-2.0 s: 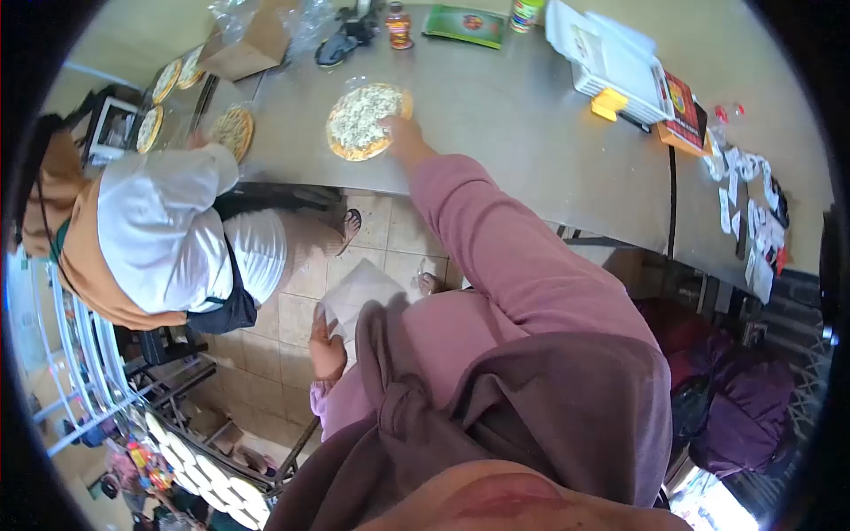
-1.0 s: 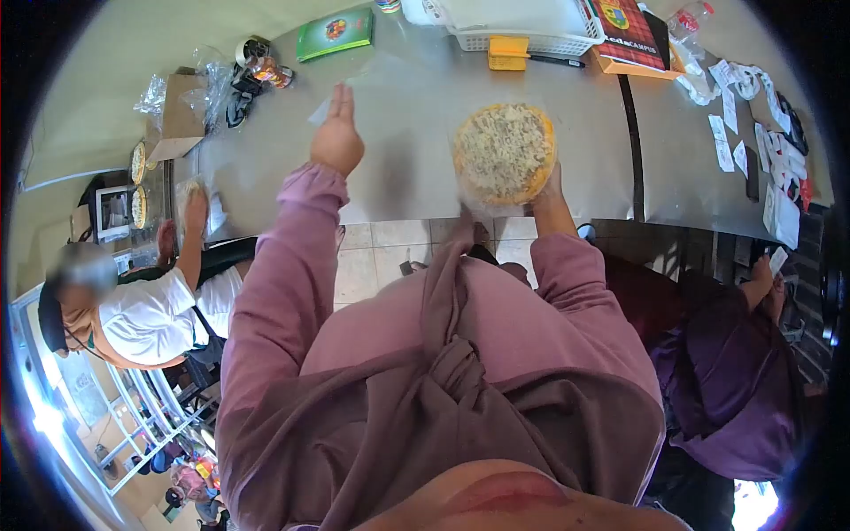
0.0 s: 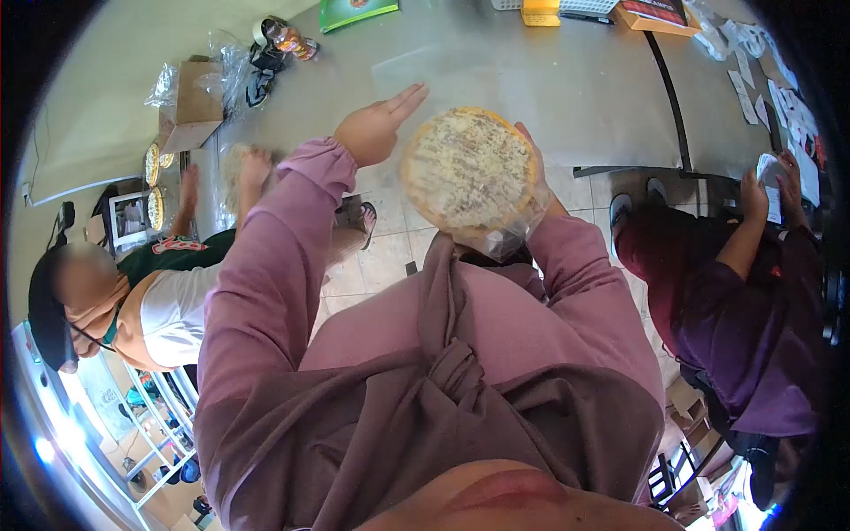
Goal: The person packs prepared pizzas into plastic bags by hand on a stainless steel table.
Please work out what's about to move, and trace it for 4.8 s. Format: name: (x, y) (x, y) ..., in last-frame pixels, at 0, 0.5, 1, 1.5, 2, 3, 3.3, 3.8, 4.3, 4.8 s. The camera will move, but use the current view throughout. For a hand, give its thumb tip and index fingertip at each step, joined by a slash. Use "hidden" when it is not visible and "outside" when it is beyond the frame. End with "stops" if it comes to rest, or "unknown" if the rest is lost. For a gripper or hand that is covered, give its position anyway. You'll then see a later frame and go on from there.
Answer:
cheese-topped pizza: (470, 170) (481, 154) (482, 120) (470, 112) (440, 129) (666, 105) stops
clear plastic bag: (432, 88) (413, 90) (436, 90) (457, 105) (438, 132) (667, 106) stops
clear plastic bag: hidden hidden hidden hidden hidden hidden outside outside (402, 144) (338, 204)
left hand: (384, 127)/(421, 88) (389, 146)/(421, 121) (432, 142)/(425, 140) (479, 155)/(471, 157) (465, 197)/(462, 195) (525, 119)/(528, 113) (501, 112)/(501, 108) (475, 108)/(475, 101) (389, 157)/(398, 134) (317, 219)/(321, 218)
right hand: (517, 126)/(479, 124) (534, 133)/(497, 115) (549, 111)/(512, 88) (520, 88)/(491, 74) (461, 130)/(447, 126) (648, 31)/(670, 21) outside outside (433, 103)/(430, 113) (377, 155)/(371, 156)

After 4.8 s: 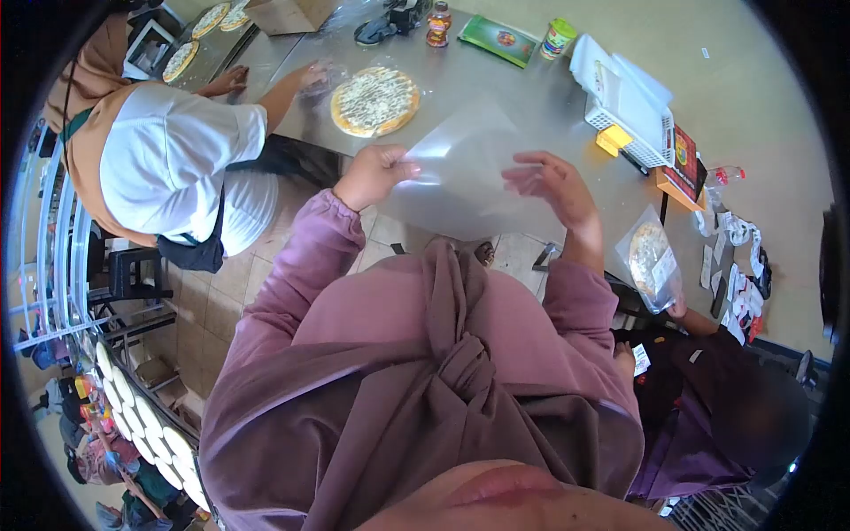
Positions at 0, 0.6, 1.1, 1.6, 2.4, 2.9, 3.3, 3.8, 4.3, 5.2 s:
cheese-topped pizza: (375, 101) (375, 101) (375, 101) (375, 101) (375, 101) (375, 100) (377, 101) (546, 167) (585, 193) (541, 217)
clear plastic bag: (458, 173) (420, 198) (444, 175) (414, 176) (368, 237) (346, 260) (335, 262) (340, 187) (543, 94) (553, 125)
left hand: (416, 170)/(413, 172) (386, 174)/(379, 180) (395, 159)/(413, 185) (369, 217)/(381, 194) (334, 274)/(333, 252) (311, 292)/(320, 268) (302, 291)/(304, 267) (293, 199)/(289, 169) (494, 101)/(512, 71) (521, 153)/(552, 139)
right hand: (541, 166)/(520, 162) (453, 161)/(467, 182) (489, 148)/(504, 157) (467, 160)/(452, 122) (411, 126)/(409, 125) (389, 103)/(394, 102) (388, 102)/(393, 98) (583, 173)/(568, 165) (611, 194)/(600, 183) (578, 196)/(565, 187)

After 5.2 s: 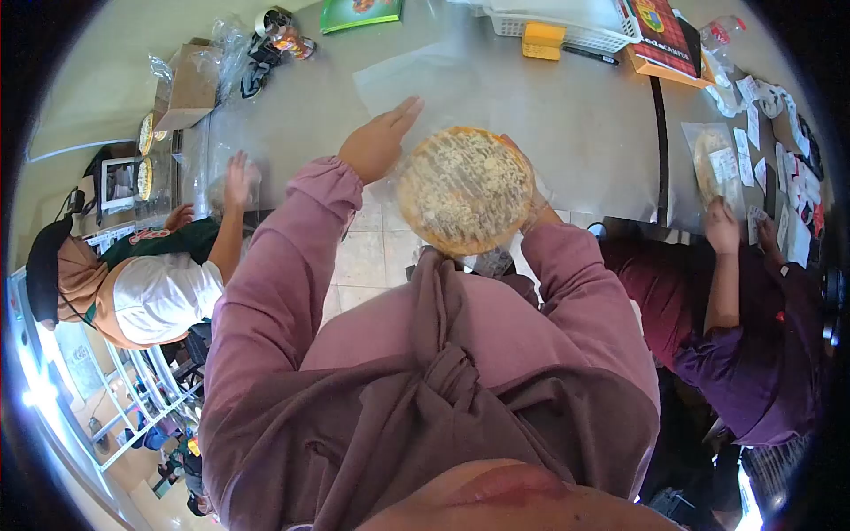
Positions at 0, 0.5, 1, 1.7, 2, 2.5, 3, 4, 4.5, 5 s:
cheese-topped pizza: (466, 190) (460, 210) (465, 178) (467, 154) (460, 135) (436, 130) (430, 145) (649, 157) stops
clear plastic bag: (412, 85) (403, 82) (403, 90) (416, 92) (416, 97) (417, 124) (424, 145) (649, 160) stops
left hand: (390, 141)/(418, 102) (384, 136)/(410, 95) (376, 149)/(420, 117) (390, 145)/(395, 132) (397, 157)/(390, 161) (421, 188)/(413, 192) (459, 220)/(451, 218) (564, 194)/(562, 191) (386, 236)/(387, 233) (360, 275)/(362, 269)
right hand: (507, 141)/(481, 140) (495, 153)/(466, 157) (503, 132)/(473, 128) (530, 135)/(494, 119) (523, 128)/(491, 105) (462, 127)/(451, 113) (457, 148)/(442, 140) (626, 196)/(626, 189) outside outside

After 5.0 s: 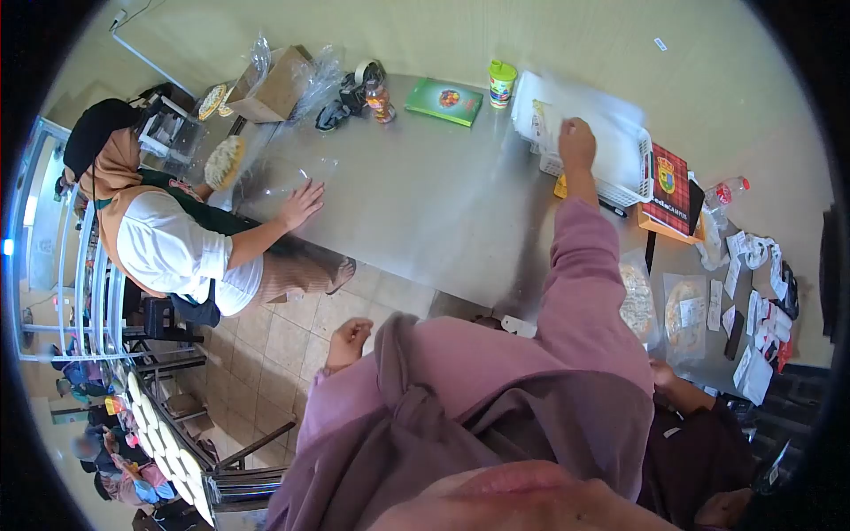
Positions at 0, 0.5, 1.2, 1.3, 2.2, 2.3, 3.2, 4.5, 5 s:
cheese-topped pizza: (224, 162) (224, 162) (224, 162) (224, 162) (224, 162) (224, 162) (224, 162) (330, 211) (329, 208)
clear plastic bag: (584, 126) (363, 287) (316, 289) (315, 298) (377, 295) (380, 294) (336, 329) (305, 321) (281, 322)
left hand: (367, 329)/(369, 325) (348, 298)/(361, 271) (317, 287)/(317, 283) (315, 292)/(317, 290) (325, 282)/(363, 310) (326, 289)/(367, 326) (308, 331)/(319, 302) (278, 351)/(285, 333) (259, 364)/(264, 342)
right hand: (566, 120)/(566, 121) (399, 303)/(397, 303) (330, 275)/(331, 253) (326, 275)/(326, 254) (406, 247)/(399, 246) (412, 250)/(406, 249) (318, 324)/(315, 315) (364, 220)/(366, 221) (339, 204)/(350, 200)

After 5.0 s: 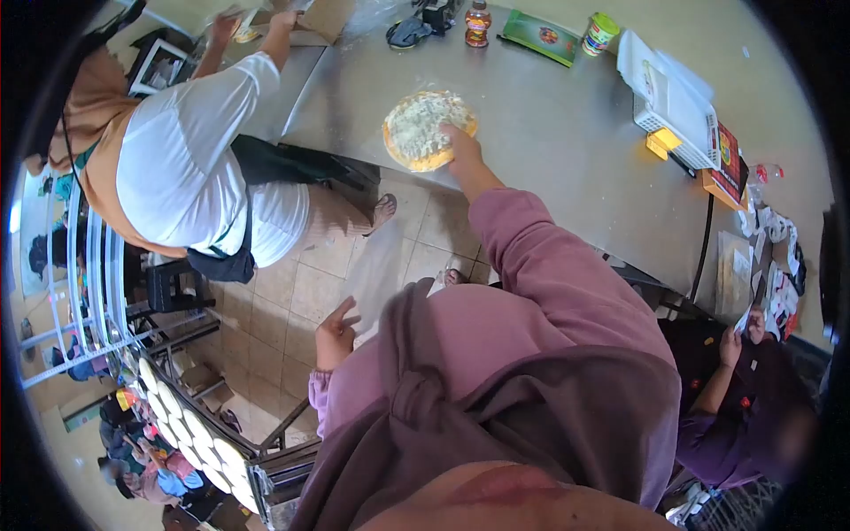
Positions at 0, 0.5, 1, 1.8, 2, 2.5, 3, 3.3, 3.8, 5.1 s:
cheese-topped pizza: (429, 130) (489, 134) (649, 204) (651, 205) (646, 218) (604, 234) (603, 204) (605, 194) (614, 179) (715, 250)
clear plastic bag: (373, 272) (309, 220) (557, 114) (595, 108) (589, 101) (587, 125) (577, 130) (582, 140) (605, 161) (725, 255)
left hand: (347, 330)/(351, 300) (318, 302)/(312, 255) (518, 146)/(554, 123) (578, 142)/(587, 117) (579, 140)/(591, 119) (572, 152)/(593, 133) (554, 163)/(586, 156) (559, 163)/(556, 160) (600, 206)/(593, 205) (696, 284)/(717, 261)
right hand: (442, 126)/(447, 124) (511, 134)/(506, 128) (673, 219)/(656, 203) (677, 210)/(661, 191) (672, 217)/(657, 200) (633, 208)/(613, 198) (638, 203)/(625, 182) (641, 205)/(629, 181) (646, 192)/(633, 166) (730, 305)/(733, 322)

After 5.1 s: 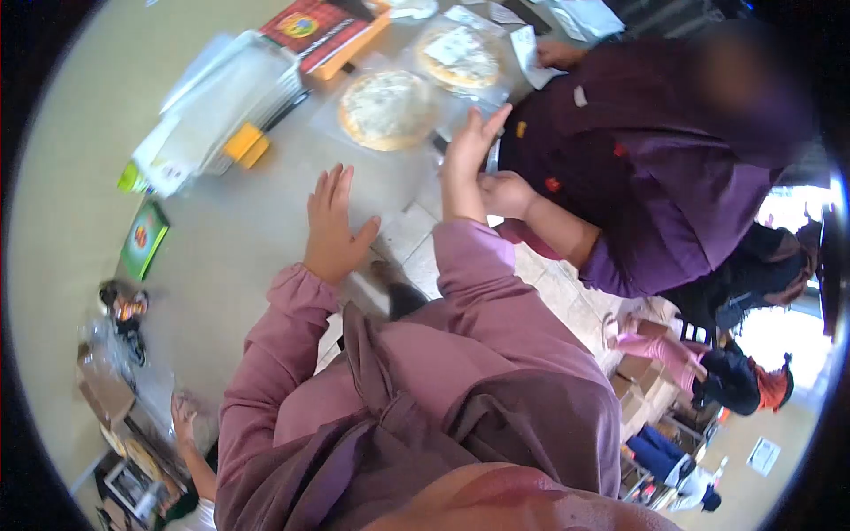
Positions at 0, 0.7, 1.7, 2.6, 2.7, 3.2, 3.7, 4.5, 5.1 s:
clear plastic bag: hidden hidden (170, 312) (266, 498) (271, 504) (258, 528) (236, 500) (251, 478) (242, 467)
left hand: (373, 220)/(351, 169) (326, 264)/(326, 250) (247, 409)/(209, 419) (270, 512)/(276, 510) (273, 522)/(280, 519) outside outside/(267, 527) (241, 477)/(239, 475) (239, 479)/(230, 478)
right hand: (472, 111)/(507, 106) (306, 103)/(331, 66) (167, 285)/(170, 278) (244, 483)/(245, 480) (253, 494)/(255, 489) (210, 506)/(215, 502) (214, 456)/(201, 449) (221, 459)/(218, 455) (232, 469)/(210, 440)

